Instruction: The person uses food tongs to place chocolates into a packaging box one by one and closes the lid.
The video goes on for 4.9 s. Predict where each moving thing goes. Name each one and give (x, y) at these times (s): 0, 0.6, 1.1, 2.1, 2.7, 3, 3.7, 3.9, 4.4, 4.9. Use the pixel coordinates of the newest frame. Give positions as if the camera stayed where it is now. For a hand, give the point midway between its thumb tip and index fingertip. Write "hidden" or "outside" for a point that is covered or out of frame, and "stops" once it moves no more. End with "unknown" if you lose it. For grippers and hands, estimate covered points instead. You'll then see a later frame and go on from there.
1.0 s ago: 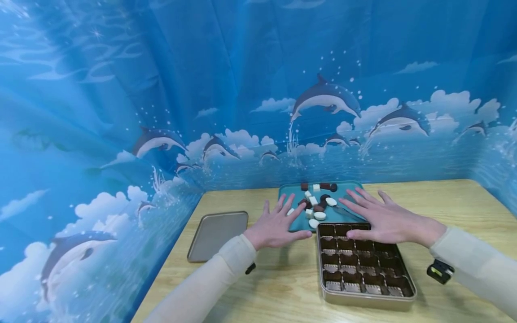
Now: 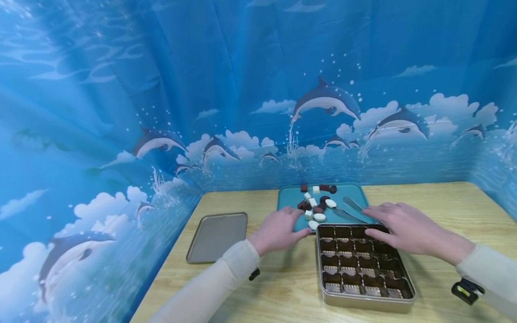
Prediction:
square metal chocolate box with divider tray: (363, 266) (363, 266) (363, 266) (328, 263) (307, 263) stops
left hand: (308, 222) (306, 238) (314, 252) (286, 251) (270, 252) stops
right hand: (364, 222) (387, 237) (398, 257) (362, 255) (343, 254) (340, 254) (343, 250) (351, 239) (362, 218) (369, 227)

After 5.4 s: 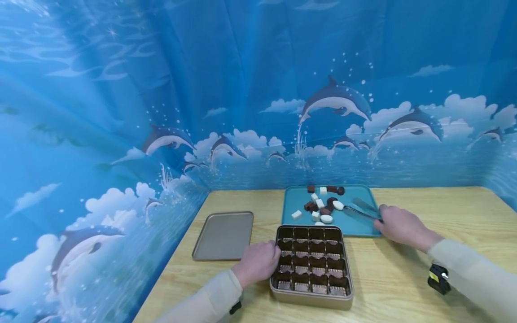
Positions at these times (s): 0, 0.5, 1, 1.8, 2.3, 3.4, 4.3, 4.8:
metal food tongs: (367, 213) (361, 207) (356, 206) (356, 206) (357, 205) (357, 231) (349, 214) (345, 216)
white oval chocolate: (338, 205) (338, 205) (338, 205) (337, 204) (336, 202) (334, 235) (332, 239) (332, 239)
right hand: (378, 221) (371, 214) (364, 216) (360, 208) (364, 208) (360, 233) (356, 217) (350, 218)

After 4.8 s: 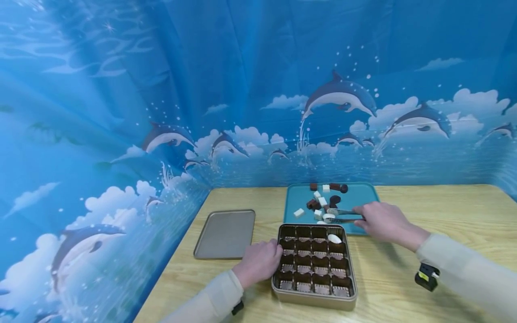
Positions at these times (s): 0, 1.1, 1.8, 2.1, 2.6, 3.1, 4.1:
metal food tongs: (349, 216) (351, 209) (341, 229) (340, 230) (339, 215) (337, 211) (332, 213)
white oval chocolate: (329, 217) (328, 209) (318, 230) (318, 236) stops
right hand: (353, 217) (356, 212) (345, 228) (344, 230) (344, 217) (340, 212) (335, 215)

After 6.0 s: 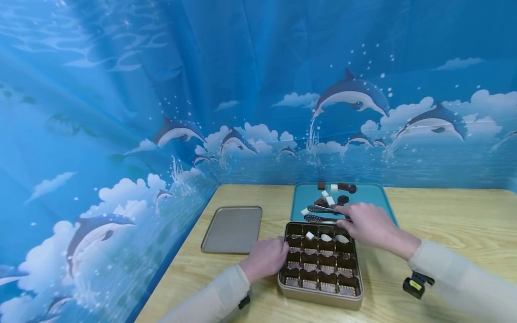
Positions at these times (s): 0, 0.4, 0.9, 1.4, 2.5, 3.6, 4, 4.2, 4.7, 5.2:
metal food tongs: (331, 216) (340, 210) (347, 218) (347, 220) (342, 208) (320, 218) (340, 204) (347, 201) (360, 206) (360, 208)
white oval chocolate: (329, 223) (329, 223) (329, 223) (330, 223) (321, 207) (296, 235) stops
right hand: (335, 216) (343, 212) (351, 220) (351, 225) (344, 210) (322, 217) (344, 205) (351, 203) (365, 208) (365, 211)

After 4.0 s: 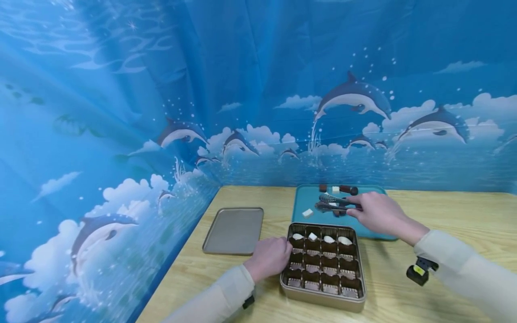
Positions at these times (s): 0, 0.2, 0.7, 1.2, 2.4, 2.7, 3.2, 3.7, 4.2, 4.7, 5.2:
metal food tongs: (342, 205) (348, 202) (362, 207) (362, 210) (365, 211) (369, 216) (373, 243) (373, 239) (365, 213) (355, 211) (352, 210)
dark oval chocolate: (343, 212) (343, 212) (343, 212) (343, 210) (344, 208) (343, 215) (344, 241) (346, 255) stops
right hand: (345, 207) (353, 205) (367, 210) (366, 213) (370, 214) (373, 219) (379, 246) (378, 243) (369, 217) (359, 215) (358, 220)

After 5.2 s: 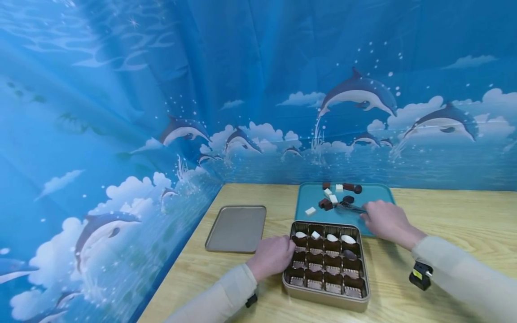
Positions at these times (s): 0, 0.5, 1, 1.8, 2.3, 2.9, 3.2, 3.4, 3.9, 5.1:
metal food tongs: (356, 209) (360, 210) (361, 233) (362, 232) (352, 208) (345, 207) (341, 209) (341, 210) (345, 210) (339, 232)
brown oval chocolate: (339, 206) (339, 206) (331, 229) (332, 252) stops
dark brown chocolate piece: (328, 206) (328, 206) (328, 206) (328, 206) (328, 206) (328, 206) (327, 208) (327, 208) (325, 209) (315, 249)
right hand: (362, 219) (366, 213) (369, 236) (366, 235) (357, 211) (347, 210) (345, 211) (345, 212) (349, 213) (344, 232)

